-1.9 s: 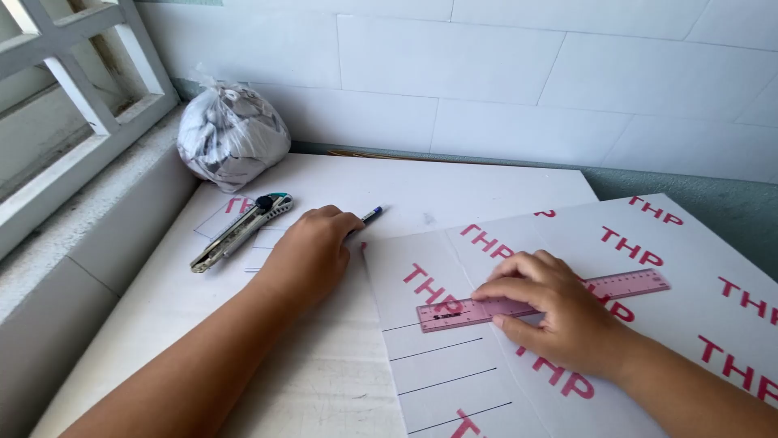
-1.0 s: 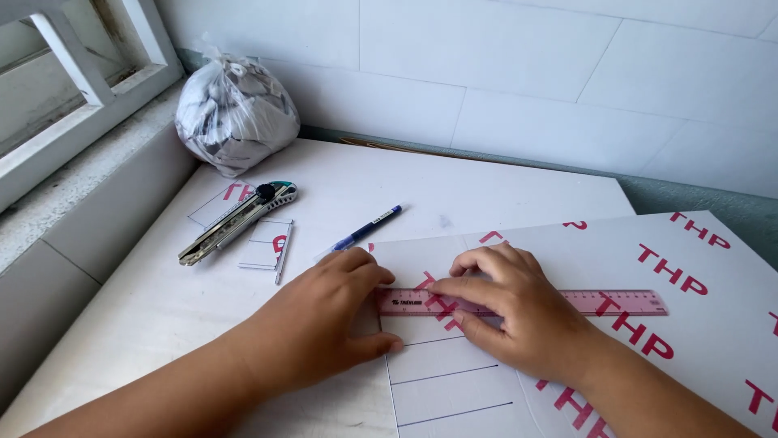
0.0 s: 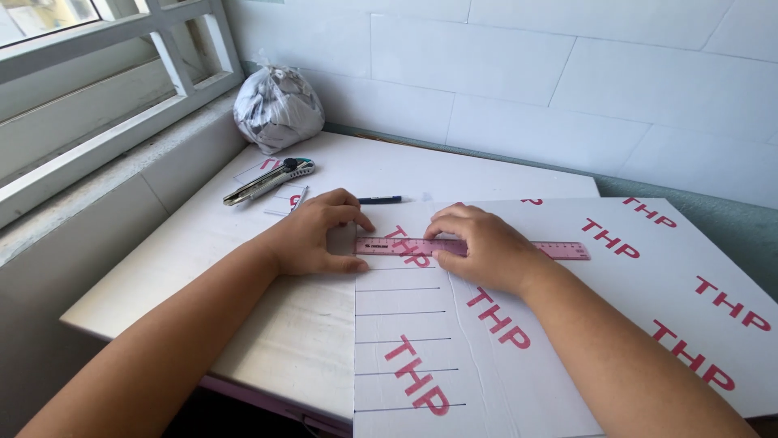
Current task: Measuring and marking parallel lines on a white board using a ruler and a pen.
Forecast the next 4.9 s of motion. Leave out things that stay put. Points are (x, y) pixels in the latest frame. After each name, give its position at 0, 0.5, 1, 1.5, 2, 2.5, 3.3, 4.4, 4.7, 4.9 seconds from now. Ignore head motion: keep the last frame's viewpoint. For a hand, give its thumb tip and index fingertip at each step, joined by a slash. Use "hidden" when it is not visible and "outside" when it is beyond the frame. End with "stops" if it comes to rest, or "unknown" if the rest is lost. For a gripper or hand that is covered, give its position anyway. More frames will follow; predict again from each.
pink transparent ruler: (472, 248) (467, 246) (458, 239) (452, 233) (453, 238) (453, 236) (447, 236) stops
left hand: (372, 269)/(371, 227) (370, 274)/(371, 231) (362, 265)/(361, 228) (353, 253)/(354, 235) (354, 263)/(348, 240) (357, 265)/(368, 228) (350, 258)/(349, 238) (342, 253)/(343, 243) (340, 256)/(340, 247) (342, 260)/(341, 250)

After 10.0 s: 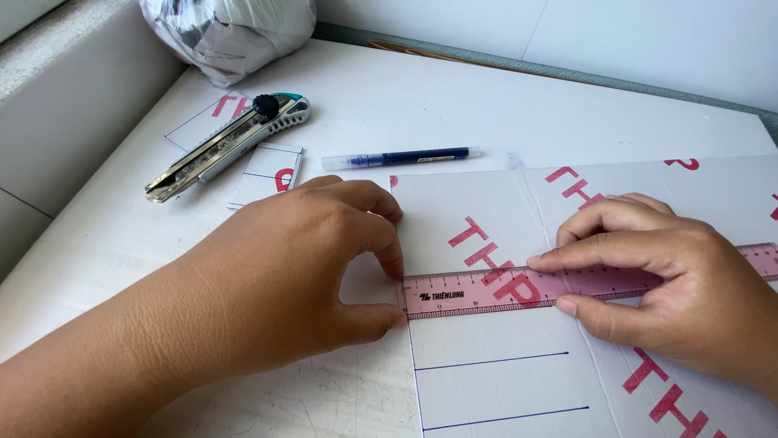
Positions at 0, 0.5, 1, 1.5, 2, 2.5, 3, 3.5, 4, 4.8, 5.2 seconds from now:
left hand: (397, 316)/(392, 285) (398, 315)/(391, 288) (430, 315)/(431, 313) (424, 317)/(430, 311) (401, 305)/(417, 306) (410, 324)/(403, 317) (419, 317)/(401, 319) (401, 323)/(405, 319) (397, 325)/(377, 328) (405, 312)/(393, 296) (406, 312)/(392, 292)

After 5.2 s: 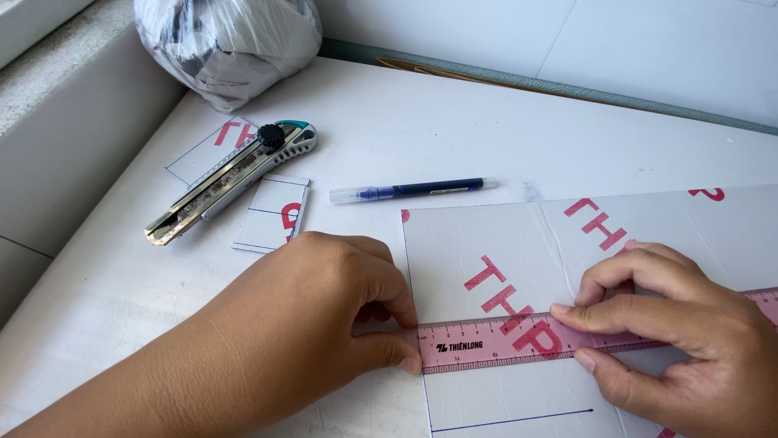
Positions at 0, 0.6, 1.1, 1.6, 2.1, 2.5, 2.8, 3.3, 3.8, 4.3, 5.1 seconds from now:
left hand: (420, 362)/(405, 339) (400, 349)/(392, 350) (399, 347)/(404, 346) (397, 348)/(402, 346) (401, 326)/(406, 320) (409, 321)/(419, 316) (440, 368)/(447, 370) (422, 374)/(437, 369) (437, 370)/(453, 369) (430, 370)/(440, 369) (412, 366)/(413, 370)
right hand: (574, 344)/(557, 311) (576, 346)/(559, 319) (575, 344)/(558, 313) (574, 343)/(559, 316) (574, 349)/(555, 314) (572, 347)/(559, 322) (572, 349)/(559, 324) (603, 339)/(553, 320) (595, 348)/(552, 315) (596, 349)/(552, 316) (592, 348)/(576, 334)

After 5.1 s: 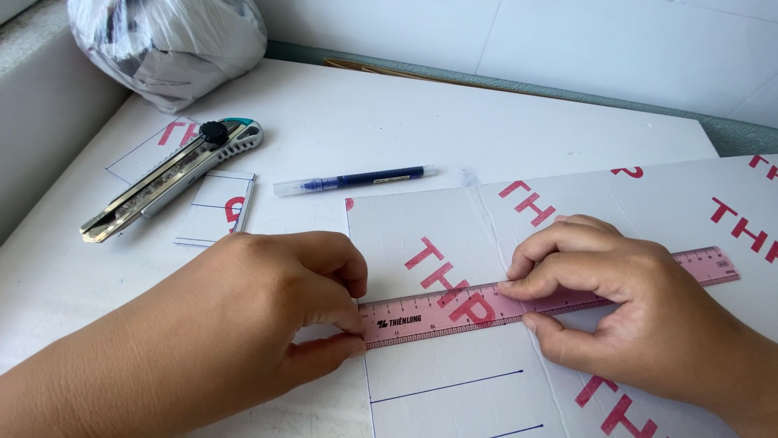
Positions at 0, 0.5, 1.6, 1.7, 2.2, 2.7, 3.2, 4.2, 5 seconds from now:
left hand: (354, 341)/(357, 347) (339, 318)/(355, 332) (359, 320)/(355, 302) (362, 319)/(360, 309) (356, 334)/(363, 325) (355, 328)/(355, 328) (355, 325)/(358, 323) (350, 321)/(340, 325) (385, 352)/(371, 347)
right hand: (527, 316)/(512, 303) (518, 313)/(519, 311) (513, 311)/(515, 307) (514, 312)/(516, 308) (512, 319)/(517, 307) (512, 317)/(519, 308) (514, 317)/(521, 313) (514, 317)/(518, 308) (515, 319)/(525, 317)

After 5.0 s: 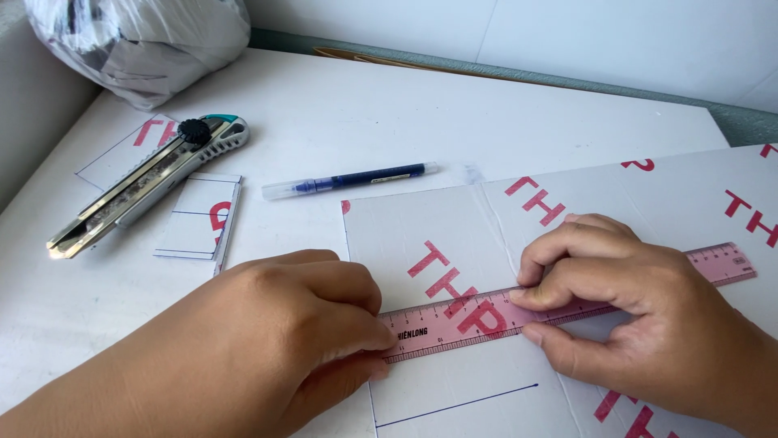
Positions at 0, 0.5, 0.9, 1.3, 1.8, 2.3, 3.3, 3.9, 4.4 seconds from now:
pink transparent ruler: (559, 303) (569, 299) (562, 295) (543, 292) (556, 290) (582, 305) (563, 298) (573, 300) (564, 298)
blue pen with clear cap: (351, 180) (351, 180) (351, 180) (351, 180) (351, 180) (351, 180) (384, 150) (534, 167) (590, 127)
left hand: (388, 367)/(372, 361) (377, 356)/(389, 358) (373, 347)/(382, 348) (352, 343)/(349, 353) (356, 359)/(391, 352) (457, 369)/(465, 353) (458, 366)/(470, 358) (463, 357)/(467, 357) (458, 364)/(462, 365)
right hand: (524, 324)/(535, 322) (536, 328)/(529, 315) (532, 329)/(531, 314) (545, 331)/(528, 308) (522, 308)/(520, 297) (567, 293)/(524, 313) (350, 173)/(386, 161) (485, 182)/(491, 180) (564, 158)/(561, 31)

